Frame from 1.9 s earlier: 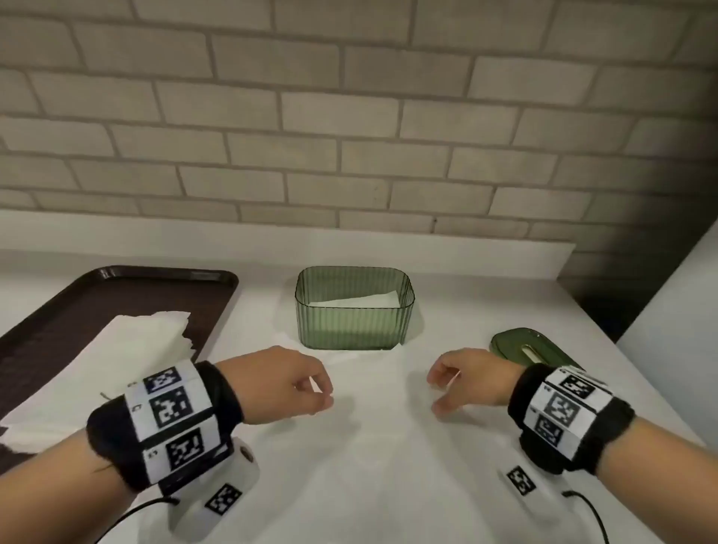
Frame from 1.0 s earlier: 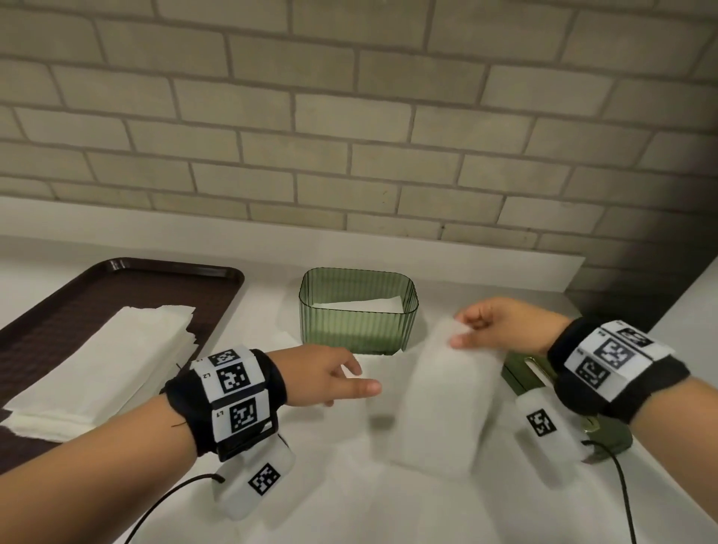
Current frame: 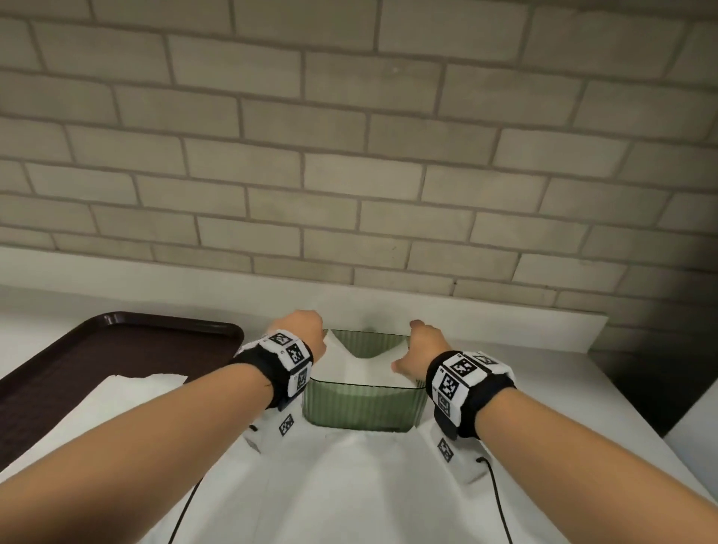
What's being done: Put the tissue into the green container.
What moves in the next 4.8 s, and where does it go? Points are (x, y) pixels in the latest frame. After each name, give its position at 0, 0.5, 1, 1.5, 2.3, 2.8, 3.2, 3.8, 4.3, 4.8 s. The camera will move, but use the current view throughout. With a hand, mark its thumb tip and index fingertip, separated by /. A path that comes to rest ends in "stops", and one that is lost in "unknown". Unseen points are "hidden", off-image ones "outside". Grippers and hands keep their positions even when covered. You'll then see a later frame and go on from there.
white folded tissue: hidden hidden hidden (368, 507) (401, 357) (359, 364) (365, 379) (389, 356) hidden hidden
white folded tissue: hidden hidden hidden hidden hidden outside outside (300, 388) (367, 344) (371, 368)
left hand: (317, 340)/(312, 341) (350, 365)/(348, 366) (344, 357)/(335, 366) (297, 412)/(298, 418) (276, 486)/(267, 441) (289, 510)/(274, 473) outside/(256, 511) (252, 342)/(256, 346) (319, 322)/(317, 326) (328, 336)/(324, 339)
right hand: (396, 363)/(411, 333) (380, 385)/(389, 385) (386, 365)/(391, 368) (383, 500)/(394, 453) (444, 329)/(437, 327) (403, 352)/(406, 337) (408, 360)/(402, 338) (410, 353)/(407, 336) (447, 331)/(440, 337) (432, 472)/(449, 465)

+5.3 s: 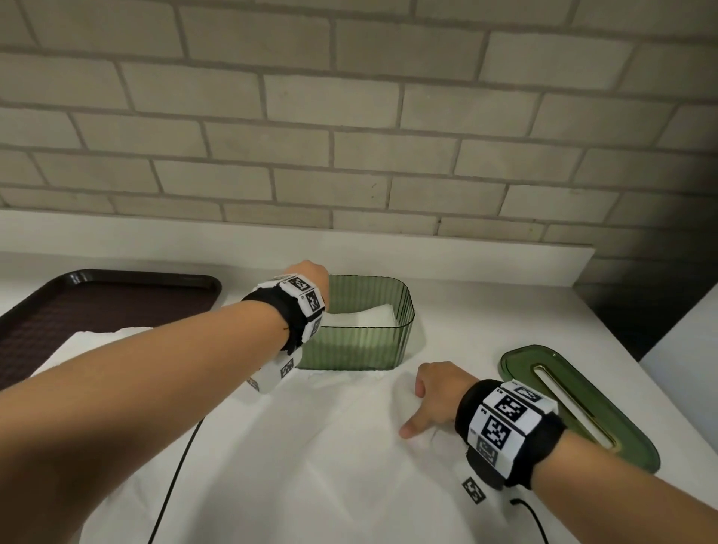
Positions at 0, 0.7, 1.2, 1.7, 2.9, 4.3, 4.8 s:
white folded tissue: (379, 437) (420, 350) (356, 272) (334, 302) hidden hidden hidden
white folded tissue: hidden hidden (318, 445) (311, 446) (313, 292) (338, 317) (341, 317)
left hand: (310, 298)/(309, 302) (299, 427)/(300, 393) (311, 435)/(312, 390) (300, 387)/(294, 373) (265, 269)/(274, 269) (301, 299)/(300, 290) unknown
right hand: (399, 431)/(419, 391) (462, 314)/(458, 314) (403, 283)/(401, 276) (380, 299)/(380, 296) (412, 256)/(372, 288) (392, 303)/(395, 307) unknown

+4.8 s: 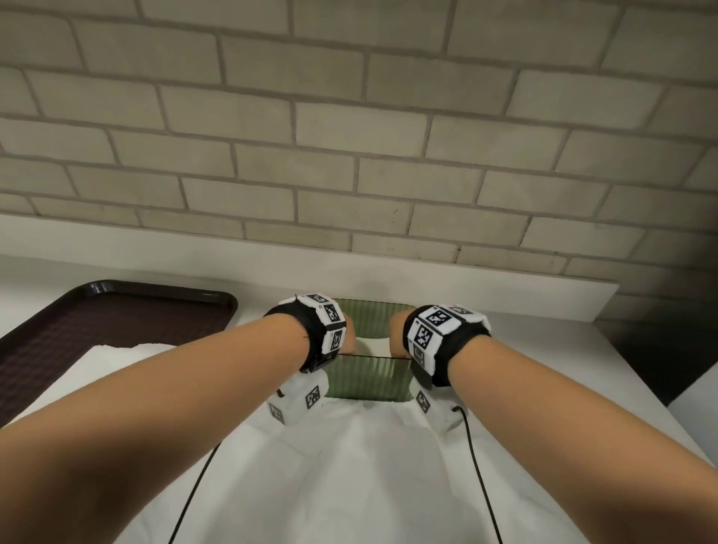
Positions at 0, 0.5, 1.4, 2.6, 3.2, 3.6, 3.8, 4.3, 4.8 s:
white folded tissue: (366, 350) (369, 351) (347, 408) (347, 408) hidden hidden hidden hidden hidden
white folded tissue: hidden hidden (412, 521) (419, 380) (365, 331) (371, 341) (371, 356) stops
white folded tissue: hidden hidden hidden hidden hidden hidden (411, 498) (411, 498) (430, 500)

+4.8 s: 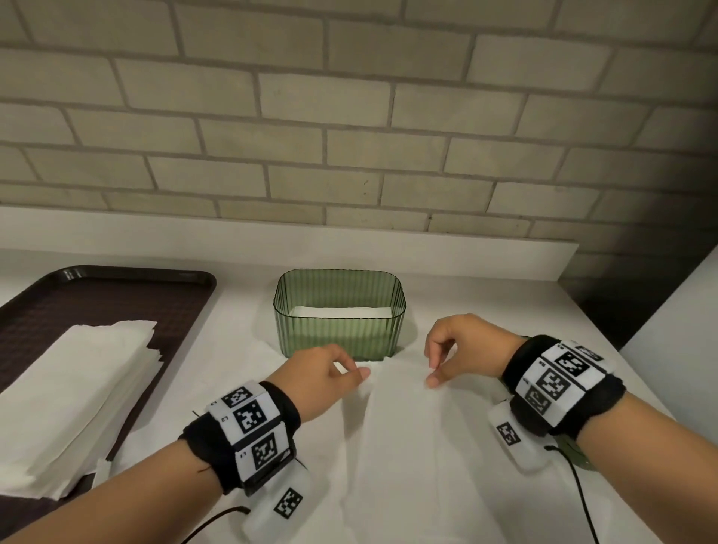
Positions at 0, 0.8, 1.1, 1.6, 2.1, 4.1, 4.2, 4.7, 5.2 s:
white folded tissue: (402, 437) (418, 351) (375, 299) (344, 290) (338, 305) hidden hidden hidden hidden
white folded tissue: hidden (409, 495) (409, 495) (409, 495) (414, 499) (317, 289) (315, 293) (311, 309) (311, 309)
white creased tissue: hidden hidden hidden hidden hidden hidden hidden (225, 496) (227, 470)
left hand: (371, 365)/(356, 371) (377, 331)/(392, 352) (328, 288)/(332, 280) (317, 273)/(307, 260) (314, 294)/(318, 282) (230, 426)/(249, 390) (237, 430)/(260, 391) (239, 465)/(273, 422) (266, 403)/(261, 380)
right hand: (426, 386)/(436, 372) (445, 271)/(437, 275) (451, 262)/(434, 241) (424, 484)/(419, 447) (392, 488)/(389, 452) (374, 292)/(374, 294) (376, 301)/(380, 299) (393, 295)/(394, 291) (343, 371)/(347, 371)

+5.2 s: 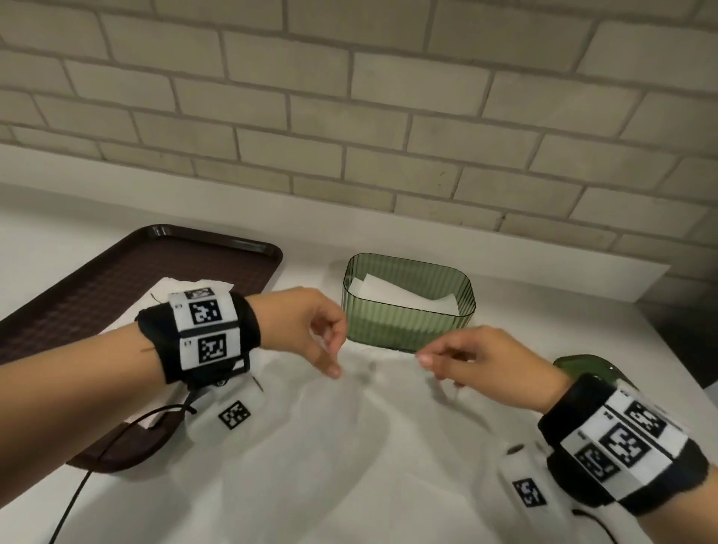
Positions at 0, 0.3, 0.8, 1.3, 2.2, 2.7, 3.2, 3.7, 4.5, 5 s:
white creased tissue: (301, 432) (360, 373) (422, 368) (453, 375) (457, 348) (433, 344) (424, 294) (409, 279) (431, 293) (424, 293)
left hand: (338, 376)/(337, 354) (391, 292)/(372, 292) (423, 334)/(406, 322) (376, 318)/(378, 319) (377, 318)/(384, 308) (373, 329)/(381, 306) (389, 266)/(386, 265) (366, 268)/(368, 239) (382, 289)/(382, 283) unknown
right hand: (416, 359)/(416, 360) (420, 371)/(384, 353) (452, 348)/(437, 334) (504, 339)/(511, 342) (501, 335)/(500, 335) (501, 317)/(478, 330) (454, 293)/(459, 270) (446, 288)/(442, 272) (469, 291)/(451, 289) unknown

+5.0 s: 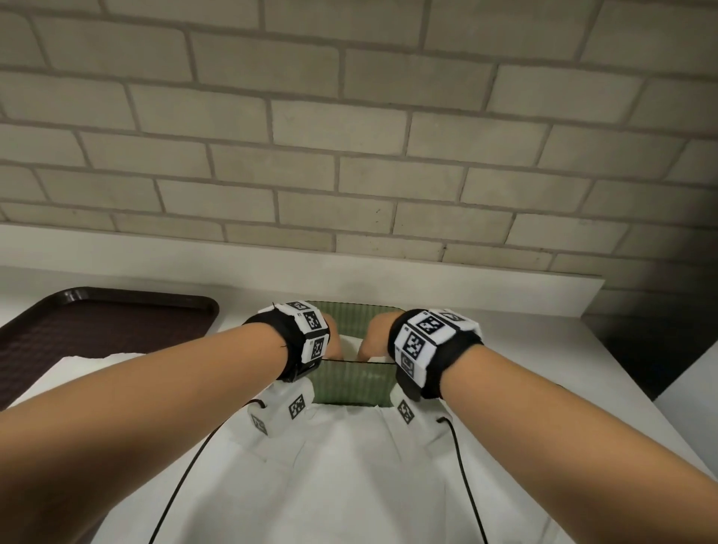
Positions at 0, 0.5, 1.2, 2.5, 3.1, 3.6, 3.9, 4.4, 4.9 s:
white creased tissue: (351, 353) (348, 351) (317, 388) (317, 388) hidden hidden hidden hidden hidden
white folded tissue: hidden hidden (375, 500) (375, 394) (357, 324) (348, 345) (346, 356) stops

